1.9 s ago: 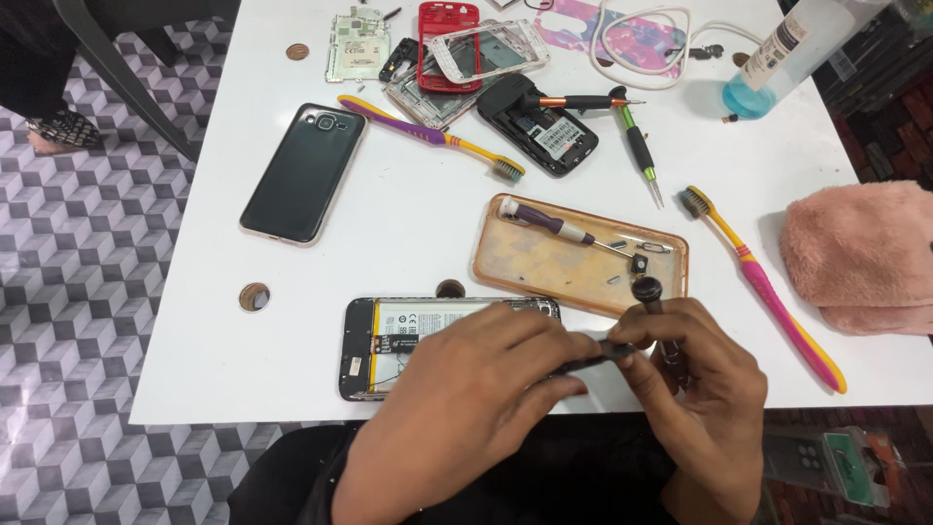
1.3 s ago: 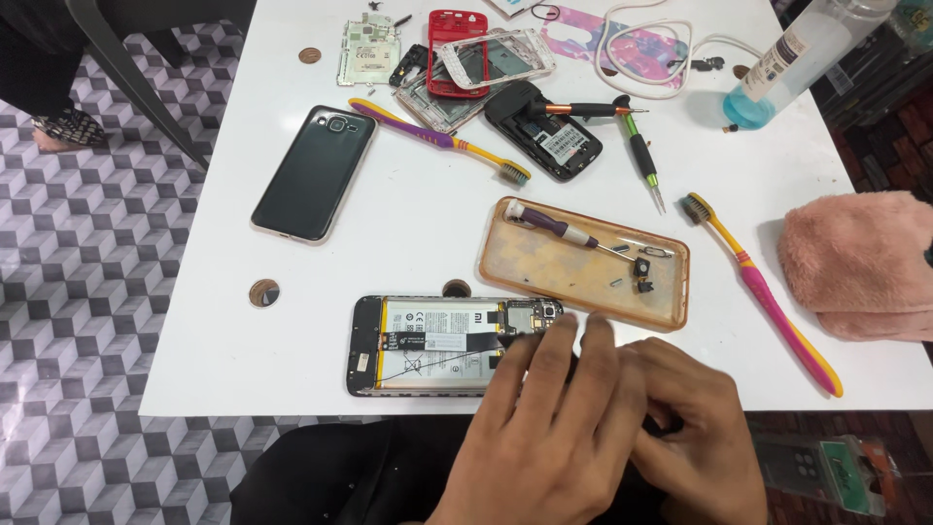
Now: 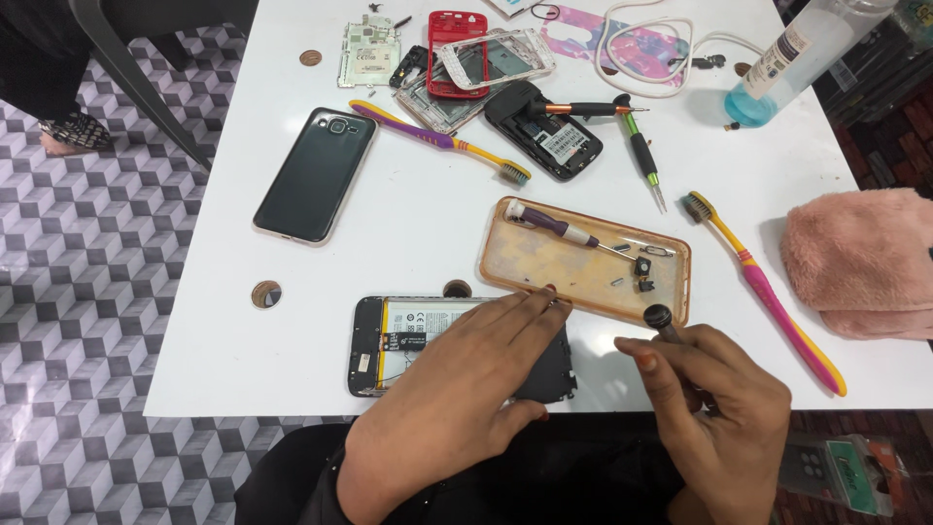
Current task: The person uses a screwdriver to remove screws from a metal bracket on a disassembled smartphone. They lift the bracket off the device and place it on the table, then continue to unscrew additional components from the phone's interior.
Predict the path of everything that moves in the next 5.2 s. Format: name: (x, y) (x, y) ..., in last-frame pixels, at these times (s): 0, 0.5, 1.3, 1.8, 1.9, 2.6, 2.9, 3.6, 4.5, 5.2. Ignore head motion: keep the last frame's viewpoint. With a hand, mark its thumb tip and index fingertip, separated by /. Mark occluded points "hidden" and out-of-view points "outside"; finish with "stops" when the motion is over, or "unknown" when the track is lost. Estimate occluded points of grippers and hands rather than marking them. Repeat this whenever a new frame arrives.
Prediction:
silver precision screwdriver with black cap: (669, 332) (655, 328) (719, 349) (661, 331) (682, 318) (641, 308) (674, 312) (639, 304) stops
black bracket cover plate: (548, 372) (549, 365) (553, 349) (538, 337) stops
left hand: (538, 413)/(559, 306) (533, 407)/(559, 338) (521, 397)/(559, 349) (545, 403)/(553, 345) (534, 411)/(553, 344) (535, 416)/(554, 348) (530, 415)/(554, 355) (534, 412)/(551, 362) (532, 410)/(549, 367) (533, 410)/(549, 375)
right hand: (639, 349)/(632, 331) (626, 349)/(623, 331) (689, 337)/(785, 310) (629, 346)/(714, 299) (631, 331)/(707, 288) (614, 313)/(685, 299) (643, 312)/(747, 315) (620, 313)/(694, 307) (619, 312)/(695, 304) (623, 313)/(702, 304)

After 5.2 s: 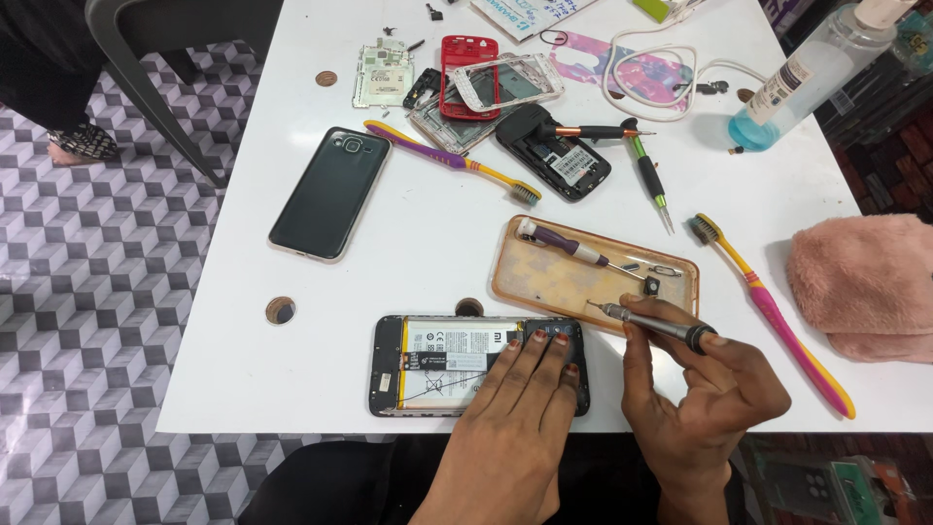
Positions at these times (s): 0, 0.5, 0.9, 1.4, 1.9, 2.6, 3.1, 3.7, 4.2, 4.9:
silver precision screwdriver with black cap: (653, 324) (652, 325) (651, 325) (651, 326) (703, 326) (760, 340) (707, 376) (683, 373) (678, 386) (686, 369)
left hand: (544, 428)/(559, 393) (546, 429)/(560, 386) (547, 430)/(562, 393) (551, 430)/(564, 389) (565, 310)/(588, 290) (575, 302)/(566, 290) (565, 375)/(565, 352) (560, 375)/(571, 328) (561, 379)/(563, 323) (560, 374)/(569, 338)
right hand: (632, 331)/(714, 324) (630, 331)/(699, 337) (630, 330)/(693, 336) (631, 331)/(701, 337) (677, 325)/(784, 331) (717, 340)/(841, 335) (665, 377)/(724, 346) (645, 377)/(668, 360) (639, 383)/(772, 377) (646, 370)/(716, 346)

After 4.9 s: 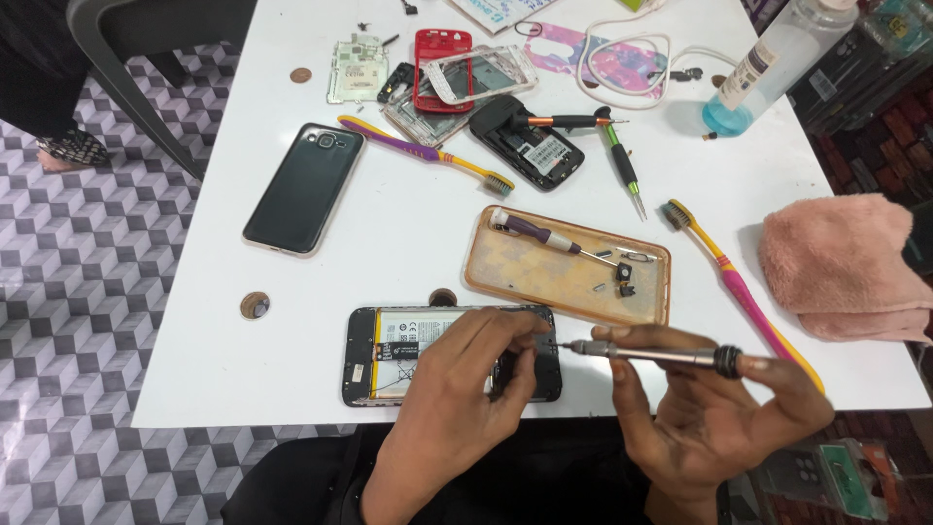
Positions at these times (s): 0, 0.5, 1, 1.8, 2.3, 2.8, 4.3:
silver precision screwdriver with black cap: (652, 353) (664, 329) (645, 333) (638, 322) (685, 305) (704, 331) (655, 391)
black bracket cover plate: (539, 357) (539, 357) (539, 357) (539, 357) (539, 357) (525, 355) (649, 391)
left hand: (530, 361)/(537, 325) (525, 417)/(531, 402) (485, 511)/(488, 504) (460, 494)/(464, 480) (432, 479)/(424, 485) (500, 410)/(503, 356) (516, 406)/(510, 366)
right hand: (613, 355)/(681, 329) (626, 337)/(743, 313) (619, 336)/(717, 326) (606, 328)/(708, 317) (648, 320)/(761, 313) (673, 327)/(779, 363) (651, 402)/(644, 370)

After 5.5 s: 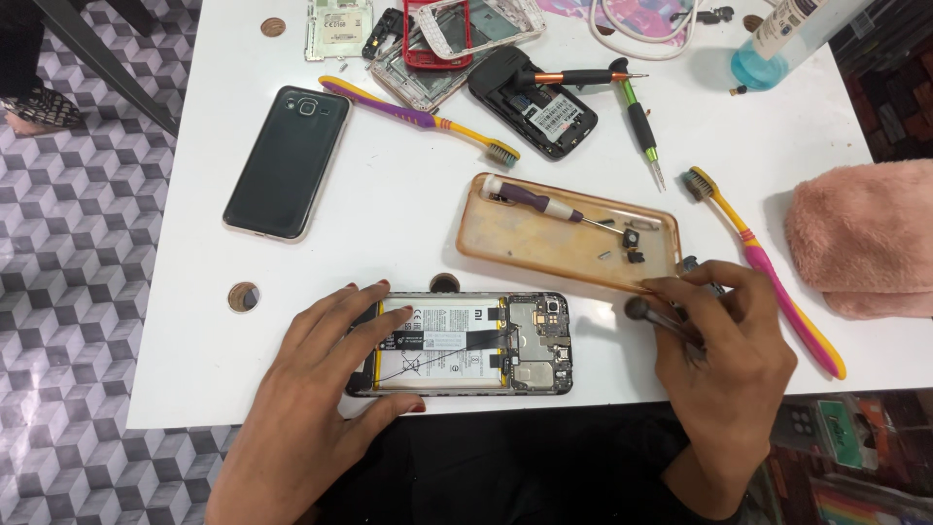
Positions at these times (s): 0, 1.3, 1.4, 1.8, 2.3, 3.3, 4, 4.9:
silver precision screwdriver with black cap: (663, 321) (700, 328) (711, 329) (710, 307) (709, 297) (708, 291) (720, 287) (699, 290)
black bracket cover plate: (691, 277) (679, 308) (683, 310) (681, 300) (678, 298) (678, 304) (681, 299) (679, 294)
tan translucent phone case: (569, 235) (604, 227) (611, 222) (625, 213) (624, 208) (622, 216) (627, 215) (614, 213)
left hand: (414, 403)/(402, 314) (438, 392)/(416, 310) (426, 368)/(417, 303) (474, 210)/(476, 187) (504, 198)/(507, 197) (544, 200)/(557, 192) (510, 225)/(503, 214) (546, 226)/(542, 217)
right hand: (657, 311)/(665, 278) (723, 331)/(714, 282) (718, 316)/(716, 279) (715, 303)/(722, 266) (707, 301)/(710, 258) (695, 293)/(710, 267) (700, 284)/(721, 269) (688, 287)/(697, 264)

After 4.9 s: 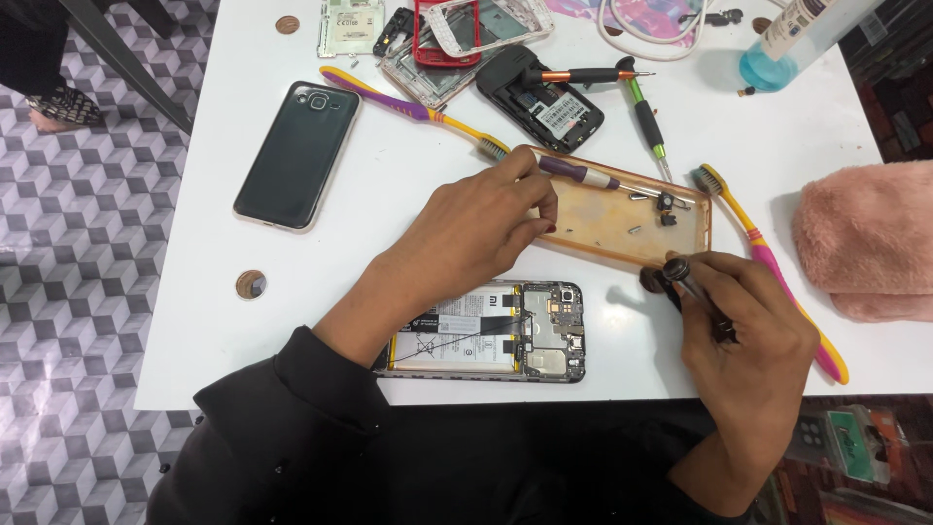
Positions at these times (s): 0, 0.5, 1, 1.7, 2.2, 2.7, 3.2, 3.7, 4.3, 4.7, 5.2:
silver precision screwdriver with black cap: (694, 290) (683, 308) (609, 421) (532, 404) (521, 463) (742, 416) (659, 353) (658, 354) (647, 347) (650, 348) (640, 342)
black bracket cover plate: (676, 295) (702, 295) (722, 307) stops
disassembled smartphone with white battery: (475, 331) (475, 331) (469, 330) (459, 341) (458, 329) (478, 304) (489, 310) (496, 309) stops
tan translucent phone case: (609, 213) (577, 215) (577, 230) stops
left hand: (542, 226)/(538, 217) (413, 195)/(417, 172) (378, 414)/(370, 251) (383, 431)/(370, 311) (461, 475)/(473, 351) (567, 406)/(550, 317) (539, 429)/(557, 339) (560, 428)/(562, 335) (562, 427)/(559, 336) (562, 430)/(556, 340) (551, 419)/(555, 353)
right hand: (683, 287)/(692, 264) (682, 305)/(700, 240) (573, 391)/(584, 341) (556, 384)/(518, 338) (482, 415)/(496, 359) (695, 442)/(734, 321) (600, 358)/(714, 317) (606, 359)/(693, 315) (615, 348)/(711, 303) (610, 347)/(638, 316) (611, 360)/(746, 339)

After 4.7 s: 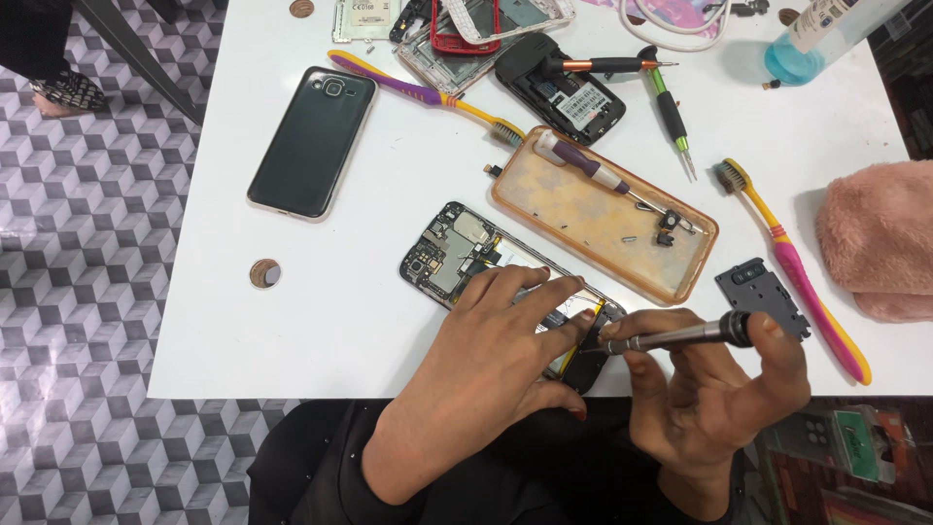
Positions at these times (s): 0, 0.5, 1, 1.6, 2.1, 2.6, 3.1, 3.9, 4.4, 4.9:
silver precision screwdriver with black cap: (674, 337) (668, 330) (643, 322) (663, 338) (662, 336) (663, 340) (669, 346) (750, 344) (703, 347) (680, 339)
left hand: (581, 418)/(575, 328) (570, 407)/(574, 341) (567, 407)/(581, 344) (556, 368)/(572, 349) (546, 366)/(573, 346) (552, 358)/(572, 345) (566, 370)/(579, 336) (578, 360)/(578, 328) (592, 356)/(587, 310) (563, 371)/(568, 333)
right hand: (632, 336)/(663, 305) (634, 349)/(784, 326) (624, 348)/(704, 278) (648, 372)/(725, 305) (617, 361)/(732, 305) (630, 367)/(734, 298) (620, 402)/(724, 330) (708, 365)/(810, 283) (673, 373)/(758, 324) (651, 364)/(748, 314)

